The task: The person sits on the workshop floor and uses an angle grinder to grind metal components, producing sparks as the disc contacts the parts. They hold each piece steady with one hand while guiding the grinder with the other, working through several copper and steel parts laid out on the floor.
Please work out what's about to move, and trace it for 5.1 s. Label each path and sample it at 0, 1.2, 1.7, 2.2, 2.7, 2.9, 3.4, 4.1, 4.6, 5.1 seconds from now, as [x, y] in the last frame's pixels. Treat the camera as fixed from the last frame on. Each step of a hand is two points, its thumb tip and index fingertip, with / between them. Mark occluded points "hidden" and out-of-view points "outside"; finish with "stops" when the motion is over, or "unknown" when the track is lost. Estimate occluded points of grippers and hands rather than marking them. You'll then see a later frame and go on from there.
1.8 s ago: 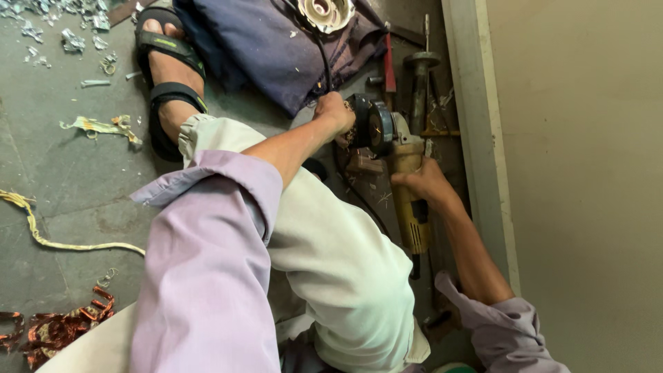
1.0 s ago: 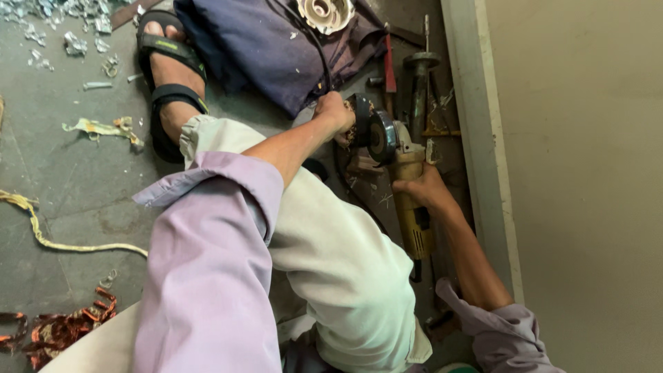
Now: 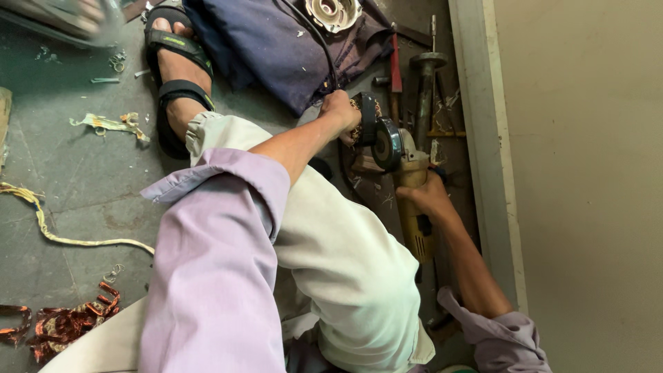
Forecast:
yellow angle grinder: [412, 183] [407, 187] [408, 186] [431, 202] [426, 192] [422, 182] [424, 179] [417, 156] [420, 151] [416, 146]
ring-shaped motor stator with copper windings: [366, 118] [366, 117] [365, 120] [369, 116] [357, 139] [357, 140] [360, 133] [360, 125] [367, 125] [367, 125]
left hand: [359, 117]/[352, 115] [359, 115]/[351, 115] [361, 117]/[347, 110] [364, 123]/[361, 117] [344, 116]/[342, 119] [346, 120]/[346, 127] [351, 122]/[342, 118] [351, 121]/[351, 122] [357, 118]/[355, 119] [357, 116]/[354, 116]
right hand: [399, 191]/[405, 177] [394, 196]/[401, 182] [397, 194]/[405, 179] [422, 210]/[423, 196] [419, 199]/[419, 186] [413, 187]/[412, 177] [416, 185]/[415, 175] [408, 161]/[406, 154] [410, 156]/[412, 144] [403, 152]/[406, 145]

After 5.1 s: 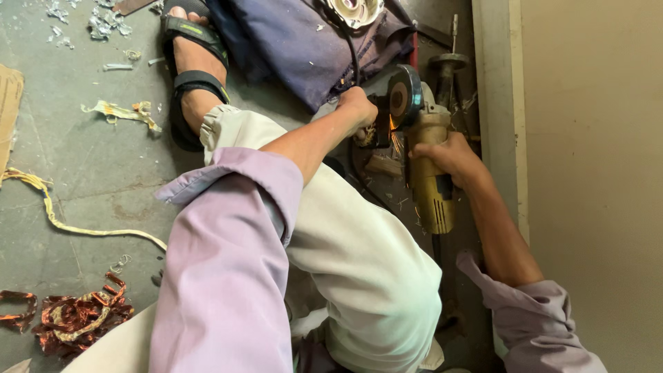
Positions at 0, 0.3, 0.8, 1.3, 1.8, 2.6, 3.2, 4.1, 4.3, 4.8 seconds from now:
left hand: [368, 113]/[365, 113] [370, 114]/[367, 115] [371, 111]/[366, 112] [374, 109]/[369, 112] [374, 108]/[370, 112] [376, 103]/[368, 99] [378, 106]/[371, 103] [378, 104]/[371, 100] [376, 104]/[369, 101] [377, 101]/[367, 97]
right hand: [415, 151]/[417, 145] [414, 153]/[418, 144] [412, 151]/[415, 144] [415, 148]/[415, 142] [415, 146]/[422, 144] [418, 158]/[419, 149] [417, 158]/[418, 149] [418, 162]/[419, 156] stops

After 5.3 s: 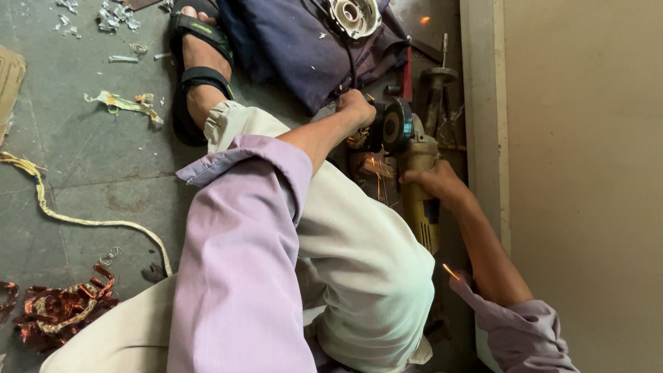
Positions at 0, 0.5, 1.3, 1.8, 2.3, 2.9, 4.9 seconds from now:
yellow angle grinder: [417, 173] [417, 174] [419, 185] [431, 198] [505, 159] [605, 120] [519, 344]
ring-shaped motor stator with copper windings: [373, 126] [371, 126] [373, 129] [385, 135] stops
string-bound copper coil piece: hidden hidden [361, 134] [358, 124] [354, 119] stops
left hand: [369, 110]/[360, 105] [367, 111]/[360, 105] [372, 111]/[365, 107] [360, 98]/[353, 92] [335, 22]/[339, 3] [420, 87]/[459, 46] [231, 59]/[220, 24]
right hand: [405, 178]/[409, 172] [405, 179]/[409, 174] [408, 189]/[415, 180] [423, 199]/[423, 195] [488, 157]/[486, 136] outside unknown

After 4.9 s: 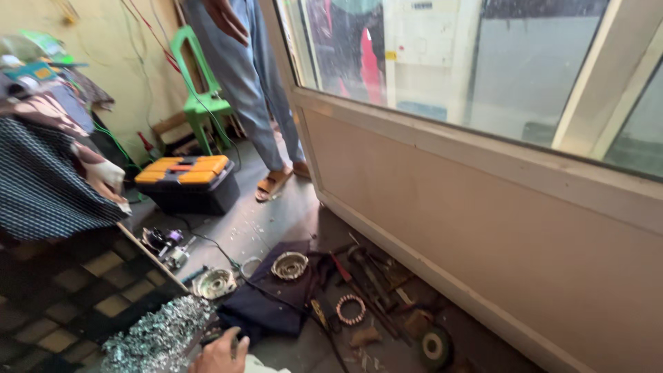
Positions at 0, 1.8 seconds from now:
left hand: [248, 338]/[237, 324] outside

